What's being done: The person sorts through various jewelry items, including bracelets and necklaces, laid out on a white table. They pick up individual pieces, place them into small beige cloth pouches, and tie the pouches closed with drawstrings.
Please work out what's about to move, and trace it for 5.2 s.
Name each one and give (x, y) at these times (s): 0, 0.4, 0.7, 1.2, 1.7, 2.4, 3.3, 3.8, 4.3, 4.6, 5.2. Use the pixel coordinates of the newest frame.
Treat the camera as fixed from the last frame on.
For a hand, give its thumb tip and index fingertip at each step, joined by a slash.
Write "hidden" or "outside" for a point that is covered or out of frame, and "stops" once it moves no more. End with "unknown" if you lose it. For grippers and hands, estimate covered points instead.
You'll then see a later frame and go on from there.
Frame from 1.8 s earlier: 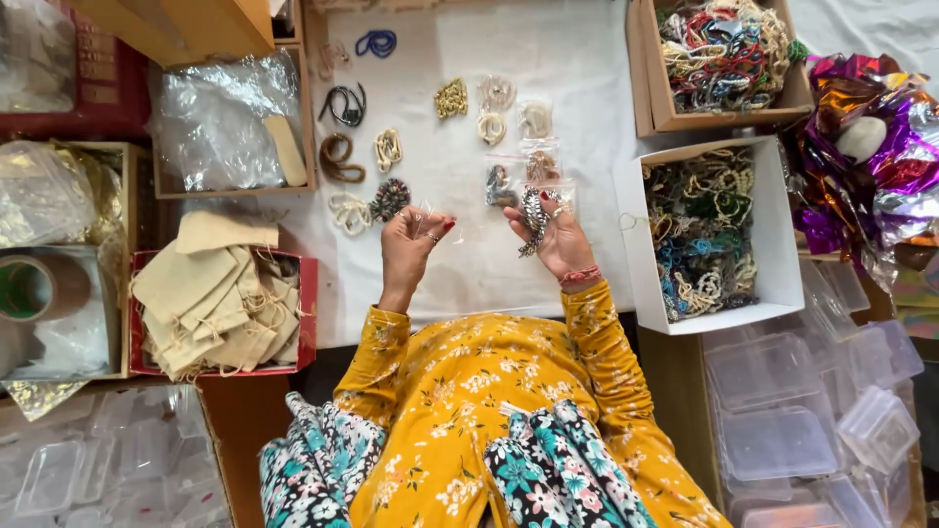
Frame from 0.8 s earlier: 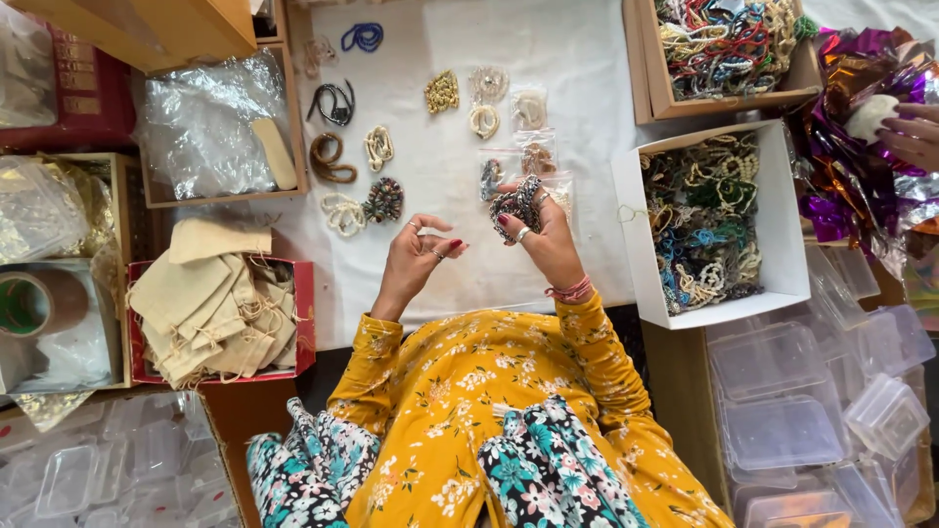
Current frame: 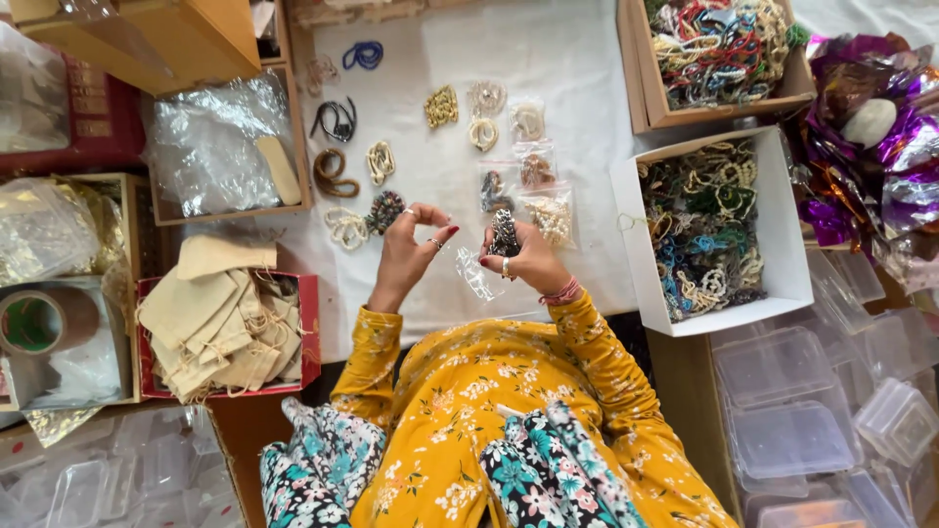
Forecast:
clear plastic bag: (469, 267) (481, 274) (479, 268) (474, 270) (475, 265) (465, 247) (467, 245) (472, 246) (467, 267) stops
left hand: (458, 233)/(446, 217) (473, 236)/(464, 243) (470, 248)/(478, 253) (469, 252)/(471, 257) (472, 254)/(468, 262) (463, 248)/(466, 257) (460, 243)/(467, 244) (466, 245)/(462, 254) (460, 251)/(454, 264) (454, 250)/(450, 269) (463, 255)/(454, 272)
right hand: (481, 260)/(486, 246) (483, 252)/(493, 240) (478, 263)/(485, 248) (470, 270)/(481, 254) (479, 262)/(482, 251) (491, 242)/(484, 250) (478, 263)/(489, 261) (471, 269)/(481, 259) (485, 245)/(482, 253) (481, 248)/(483, 252) (488, 260)/(481, 231)

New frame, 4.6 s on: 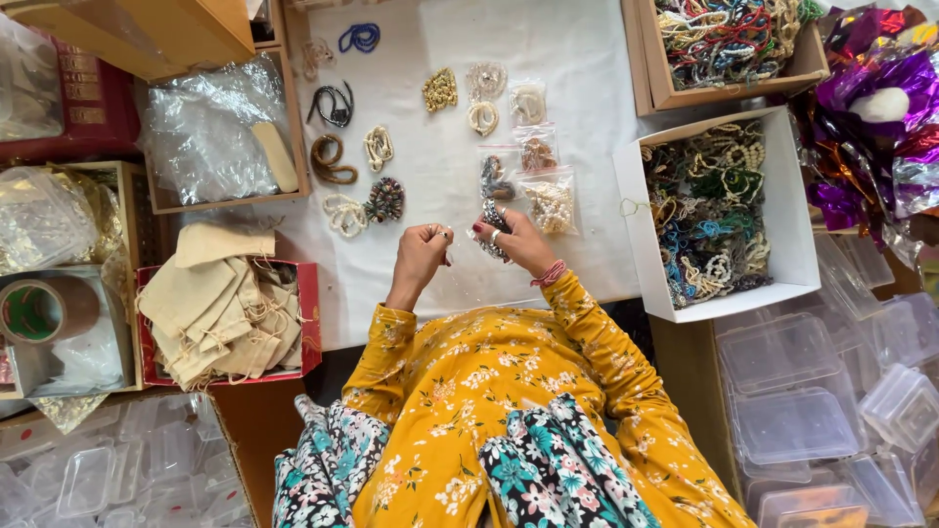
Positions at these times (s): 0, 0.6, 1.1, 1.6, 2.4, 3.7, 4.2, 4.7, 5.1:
black and silver bead necklace: (493, 230) (489, 232) (481, 260) (442, 225) (458, 240) (452, 247) (450, 248) (439, 240) (438, 231)
clear plastic bag: (461, 246) (463, 249) (463, 246) (435, 214) (449, 237) (455, 246) (455, 245) (450, 236) (448, 231)
left hand: (449, 231)/(445, 250) (459, 236)/(450, 253) (461, 223)/(458, 243) (495, 242)/(483, 247) (419, 235)/(429, 227) (393, 229)/(454, 235) (389, 229)/(455, 219) (377, 227)/(444, 223) (380, 222)/(449, 216)
right hand: (477, 229)/(479, 233) (483, 241)/(476, 211) (482, 260)/(471, 241) (479, 234)/(449, 217) (479, 233)/(452, 219) (474, 247)/(454, 218) (472, 247)/(464, 229) (475, 244)/(472, 228) (469, 256)/(452, 224)

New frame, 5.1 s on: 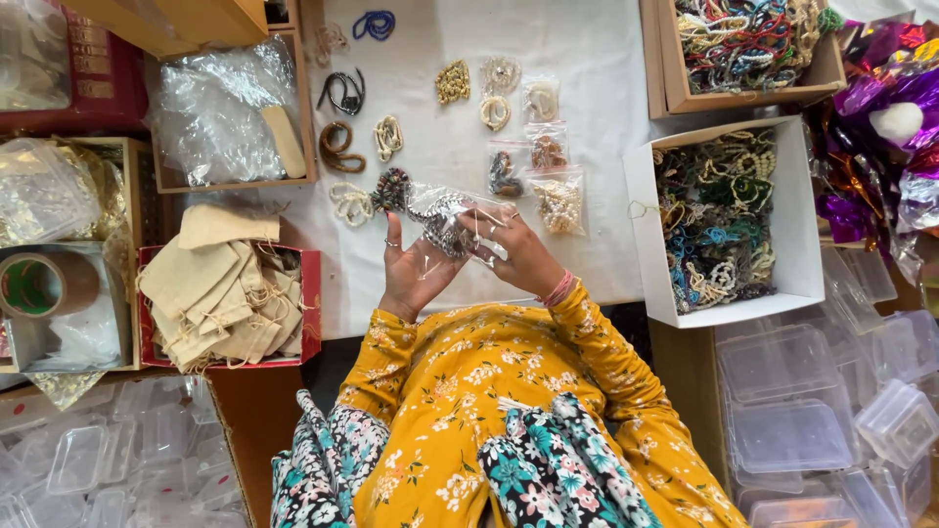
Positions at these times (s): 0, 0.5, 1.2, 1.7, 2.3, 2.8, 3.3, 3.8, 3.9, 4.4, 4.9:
black and silver bead necklace: (445, 224) (435, 219) (449, 229) (468, 232) (475, 238) (464, 229) (471, 232) (476, 232) (475, 220) stops
clear plastic bag: (455, 224) (454, 211) (459, 223) (471, 219) (472, 212) (463, 208) (467, 207) (471, 211) (473, 210) (473, 219) (466, 210)
left hand: (387, 213)/(457, 209) (410, 213)/(428, 201) (396, 214)/(416, 184) (402, 225)/(441, 198) (433, 217)/(457, 222) (409, 210)/(441, 206) (429, 212)/(456, 206) (440, 210)/(459, 206) (442, 209)/(455, 204) (438, 220)/(433, 204) (451, 238)/(449, 207)
right hand: (475, 250)/(460, 218) (492, 231)/(497, 222) (504, 224)/(505, 216) (507, 215)/(505, 210) (536, 191)/(513, 182) (507, 223)/(496, 207) (526, 197)/(509, 200) (504, 207)/(502, 203) (505, 203)/(505, 198) (511, 203)/(521, 193) (500, 219)/(495, 204)

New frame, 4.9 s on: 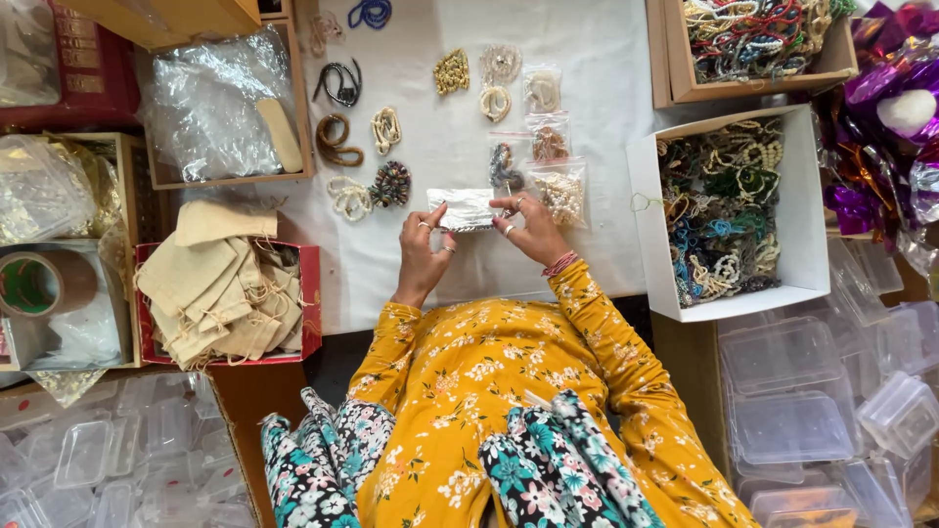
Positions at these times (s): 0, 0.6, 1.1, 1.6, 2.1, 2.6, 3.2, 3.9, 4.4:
black and silver bead necklace: (469, 224) (468, 238) (490, 225) (495, 218) (505, 211) stops
clear plastic bag: (464, 210) (468, 236) (490, 223) (495, 218) (505, 211) stops
left hand: (449, 237)/(446, 205) (454, 244)/(445, 236) (463, 230)/(458, 215) (473, 239)/(457, 197) (491, 265)/(483, 220) (461, 280)/(459, 238) (416, 227)/(405, 203) (209, 142)/(202, 146) (203, 151)/(202, 147)
right hand: (498, 217)/(493, 202) (493, 237)/(493, 223) (516, 224)/(531, 201) (530, 211)/(534, 201) (515, 225)/(511, 215) (522, 229)/(517, 216) (510, 247)/(521, 211) (505, 251)/(515, 218) (507, 250)/(512, 214)

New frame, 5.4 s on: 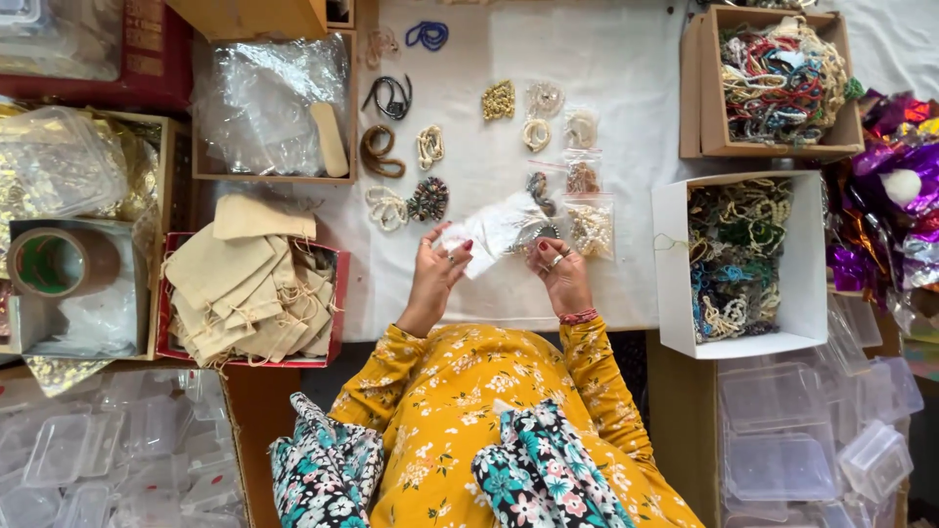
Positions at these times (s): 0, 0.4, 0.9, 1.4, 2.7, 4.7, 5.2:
clear plastic bag: (493, 232) (497, 227) (454, 232) (449, 231) (473, 240) (451, 267) (468, 247)
left hand: (465, 250)/(446, 226) (448, 240)/(453, 230) (474, 257)/(457, 265) (481, 263)/(460, 276) (490, 281)/(475, 288) unknown
right hand: (546, 247)/(540, 242) (541, 246)/(542, 244) (460, 292)/(475, 257) (489, 264)/(498, 258) (492, 297)/(486, 284) (490, 295)/(468, 285) (488, 264)/(482, 242)

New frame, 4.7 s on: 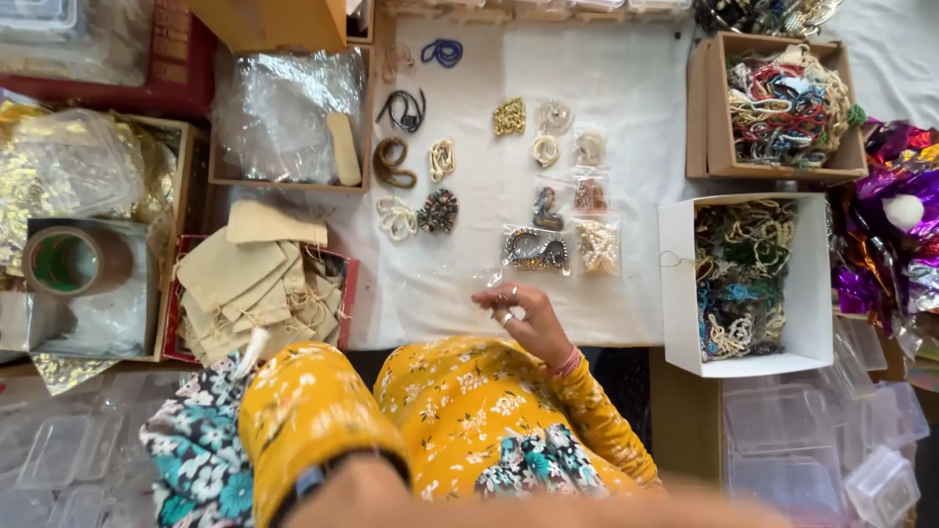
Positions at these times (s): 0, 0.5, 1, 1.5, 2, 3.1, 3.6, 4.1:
clear plastic bag: (462, 280) (479, 261) (456, 256) (439, 241) (406, 232) (445, 245) (454, 251) (472, 238)
dark multicolored bead bundle: (437, 211) (437, 211) (437, 211) (437, 211) (437, 211) (484, 263) (473, 272) (476, 246)
right hand: (499, 308)/(478, 298) (497, 278)/(491, 257) (471, 285)/(461, 232) (466, 281)/(450, 224) (460, 228)/(458, 205) (486, 268)/(473, 261) (477, 273)/(467, 263) (503, 257)/(482, 240)

